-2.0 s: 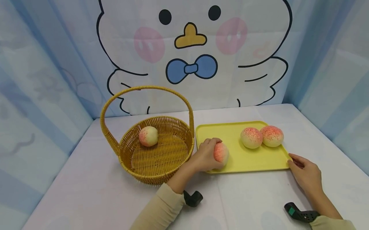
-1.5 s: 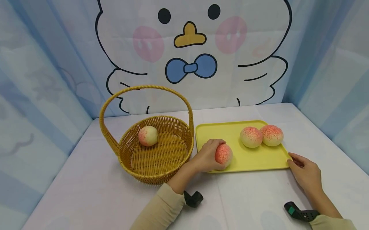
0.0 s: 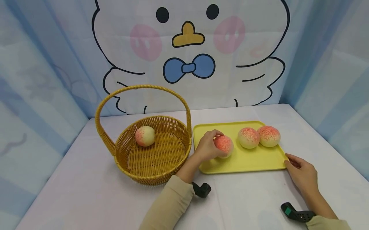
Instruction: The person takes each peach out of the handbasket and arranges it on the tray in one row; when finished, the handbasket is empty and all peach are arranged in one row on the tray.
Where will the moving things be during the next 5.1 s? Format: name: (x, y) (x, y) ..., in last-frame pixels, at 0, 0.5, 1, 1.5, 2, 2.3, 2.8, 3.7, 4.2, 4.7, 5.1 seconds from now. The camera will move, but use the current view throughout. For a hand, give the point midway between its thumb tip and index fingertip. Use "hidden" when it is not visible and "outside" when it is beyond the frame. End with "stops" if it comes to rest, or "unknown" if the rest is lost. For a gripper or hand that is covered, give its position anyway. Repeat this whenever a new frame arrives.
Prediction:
pink and cream peach: (223, 146) (225, 142) (228, 139) stops
left hand: (226, 145) (228, 140) (232, 137) (233, 137) (226, 131) (223, 130) (206, 132) (159, 118) (153, 125) (152, 131) (151, 134)

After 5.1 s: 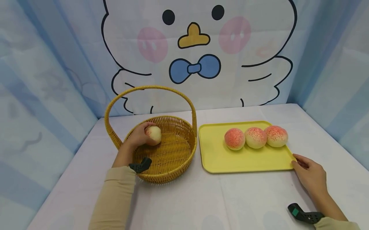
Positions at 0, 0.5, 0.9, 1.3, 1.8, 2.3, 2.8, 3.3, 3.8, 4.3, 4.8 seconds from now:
pink and cream peach: (152, 135) (153, 136) (154, 135) (160, 126) (172, 127) (195, 134) (211, 141) (217, 149) (217, 152) (217, 158) (216, 158)
left hand: (158, 133) (159, 133) (160, 132) (165, 123) (175, 124) (198, 133) (216, 139) (223, 147) (223, 152) (223, 157) (221, 155)

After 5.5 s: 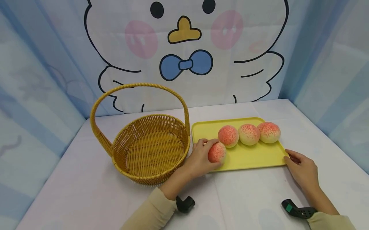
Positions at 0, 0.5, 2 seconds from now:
pink and cream peach: (216, 153) (219, 153) (207, 141)
left hand: (221, 151) (224, 152) (211, 138)

